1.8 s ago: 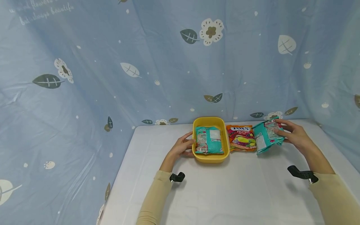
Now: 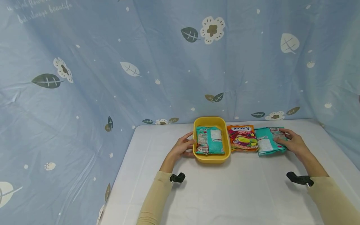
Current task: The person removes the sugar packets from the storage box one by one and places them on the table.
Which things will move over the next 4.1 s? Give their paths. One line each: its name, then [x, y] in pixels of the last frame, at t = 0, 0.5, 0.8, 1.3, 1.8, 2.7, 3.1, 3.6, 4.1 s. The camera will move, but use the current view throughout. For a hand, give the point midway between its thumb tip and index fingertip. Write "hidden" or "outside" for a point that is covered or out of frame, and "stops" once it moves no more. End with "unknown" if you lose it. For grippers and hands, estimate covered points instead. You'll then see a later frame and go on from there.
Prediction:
right hand: [280, 133] [280, 135] [281, 135] [281, 135] [279, 137] [272, 136] [259, 134] [241, 133] [230, 134]

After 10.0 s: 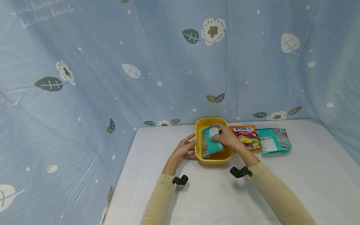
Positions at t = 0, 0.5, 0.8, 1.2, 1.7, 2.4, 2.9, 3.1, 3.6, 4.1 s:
teal candy packet: [212, 141] [212, 141] [212, 140] [212, 140] [214, 139] [221, 139] [226, 140] [228, 141] [233, 142] [237, 145]
right hand: [212, 132] [211, 132] [212, 131] [212, 131] [215, 130] [223, 129] [229, 130] [231, 131] [237, 133] [243, 137]

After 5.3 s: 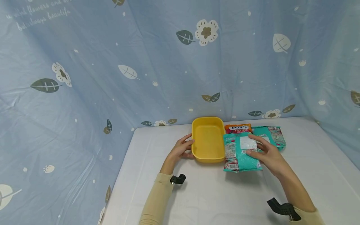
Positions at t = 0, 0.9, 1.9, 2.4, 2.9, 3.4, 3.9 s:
teal candy packet: [242, 153] [246, 159] [247, 168] stops
right hand: [249, 143] [254, 150] [254, 159] [253, 163] stops

